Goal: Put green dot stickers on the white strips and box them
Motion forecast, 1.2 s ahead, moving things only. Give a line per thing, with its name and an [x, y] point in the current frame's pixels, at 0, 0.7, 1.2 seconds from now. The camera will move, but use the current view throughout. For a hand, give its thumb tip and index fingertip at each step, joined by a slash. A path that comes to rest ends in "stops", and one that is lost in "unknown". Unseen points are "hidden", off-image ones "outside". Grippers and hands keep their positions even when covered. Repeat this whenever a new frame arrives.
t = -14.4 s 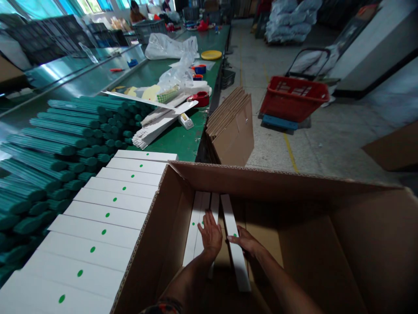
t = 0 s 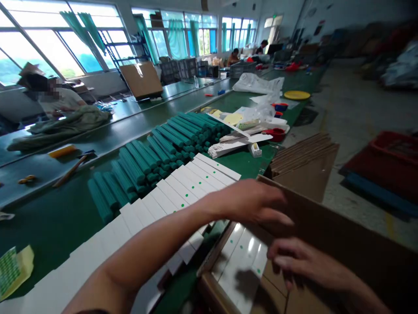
left hand: [288, 223]/[285, 213] [196, 193]/[192, 181] unknown
right hand: [273, 258]/[270, 262] [209, 185]/[213, 170] [212, 184]/[217, 167]

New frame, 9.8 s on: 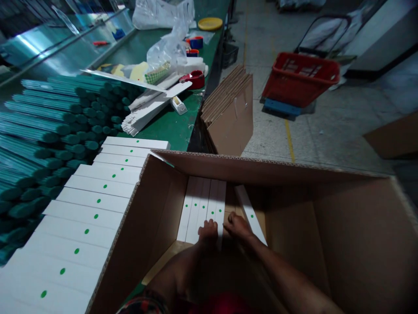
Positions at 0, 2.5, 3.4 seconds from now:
long white box with green dot: [251, 215] [236, 223] [234, 224]
left hand: [213, 230]/[216, 230] [237, 234]/[235, 219] [236, 236]/[234, 224]
right hand: [229, 218]/[233, 215] [231, 209]/[237, 208] [230, 209]/[234, 212]

